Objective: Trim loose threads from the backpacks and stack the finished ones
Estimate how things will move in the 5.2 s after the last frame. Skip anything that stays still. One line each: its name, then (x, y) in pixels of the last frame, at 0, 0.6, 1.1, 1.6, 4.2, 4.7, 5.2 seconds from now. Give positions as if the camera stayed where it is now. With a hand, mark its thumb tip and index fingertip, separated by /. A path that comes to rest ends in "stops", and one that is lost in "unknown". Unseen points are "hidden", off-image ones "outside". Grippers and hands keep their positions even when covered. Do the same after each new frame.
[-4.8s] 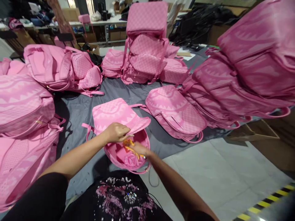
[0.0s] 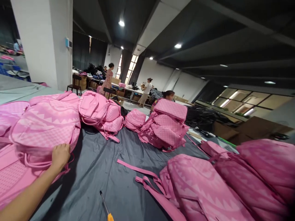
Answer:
yellow air blow gun: hidden outside outside (172, 219) outside outside outside
pink patterned backpack: hidden (129, 205) outside outside outside outside (130, 220)

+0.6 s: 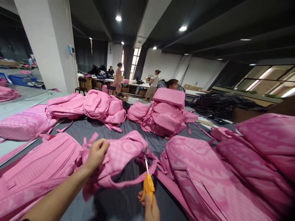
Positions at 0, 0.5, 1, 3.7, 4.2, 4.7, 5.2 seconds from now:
yellow air blow gun: (148, 185) (162, 210) (162, 181) outside outside outside outside
pink patterned backpack: (118, 158) (134, 186) (135, 189) (132, 189) (128, 186) (129, 183) (132, 184)
left hand: (109, 141)/(106, 149) (109, 172)/(104, 162) (116, 176)/(118, 181) (129, 198)/(132, 208) (132, 200)/(134, 198) (134, 211)/(136, 200) (110, 177)/(110, 179)
right hand: (147, 194)/(141, 193) (165, 218)/outside (164, 184)/(163, 187) outside outside outside outside

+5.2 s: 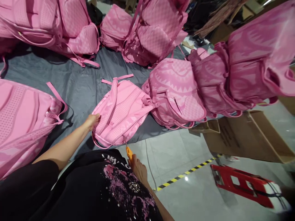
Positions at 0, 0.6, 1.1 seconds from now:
pink patterned backpack: (121, 114) (123, 114) (110, 107)
left hand: (100, 115)/(100, 116) (102, 114)/(109, 116) (94, 114)/(105, 117)
right hand: (129, 160)/(132, 158) (128, 152)/(132, 147) unknown

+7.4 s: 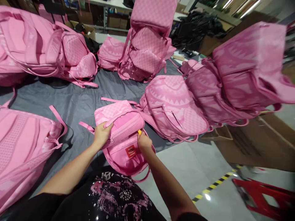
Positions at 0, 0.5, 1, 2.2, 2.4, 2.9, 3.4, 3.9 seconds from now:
yellow air blow gun: (140, 133) (143, 158) (133, 156) (149, 157) (157, 160) (155, 171) (162, 158) (142, 132)
pink patterned backpack: (122, 135) (122, 138) (128, 140) (123, 138) (124, 139) (125, 145) (133, 142) (134, 142)
left hand: (112, 123)/(106, 129) (117, 129)/(112, 134) (124, 127)/(117, 132) (122, 128)/(118, 132) (123, 130)/(118, 133) (122, 139)/(118, 142) (120, 126)/(113, 131) (123, 130)/(118, 137)
right hand: (142, 136)/(144, 138) (143, 158)/(140, 168) (134, 156)/(130, 162) (148, 160)/(152, 165) (152, 163)/(155, 169) (152, 173)/(156, 179) (163, 161)/(162, 167) (142, 137)/(144, 136)

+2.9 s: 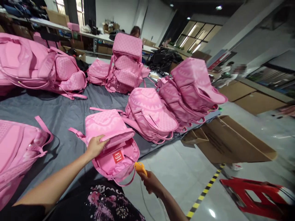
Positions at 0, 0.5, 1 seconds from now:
yellow air blow gun: (140, 168) (145, 154) (127, 134)
pink patterned backpack: (111, 142) (117, 139) (119, 139)
left hand: (108, 136)/(104, 141) (106, 125)/(99, 130) (108, 129)/(104, 135)
right hand: (137, 170)/(142, 176) (145, 156)/(145, 163) (127, 138)/(129, 138)

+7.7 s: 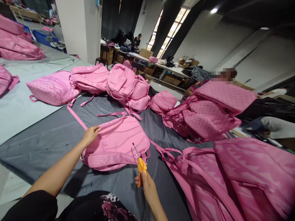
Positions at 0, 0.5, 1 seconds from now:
yellow air blow gun: (142, 167) (142, 139) (131, 137)
left hand: (100, 129)/(101, 130) (105, 135)/(105, 138) (104, 136)/(104, 139)
right hand: (143, 170)/(138, 174) (138, 143)/(138, 149) (128, 142)/(130, 148)

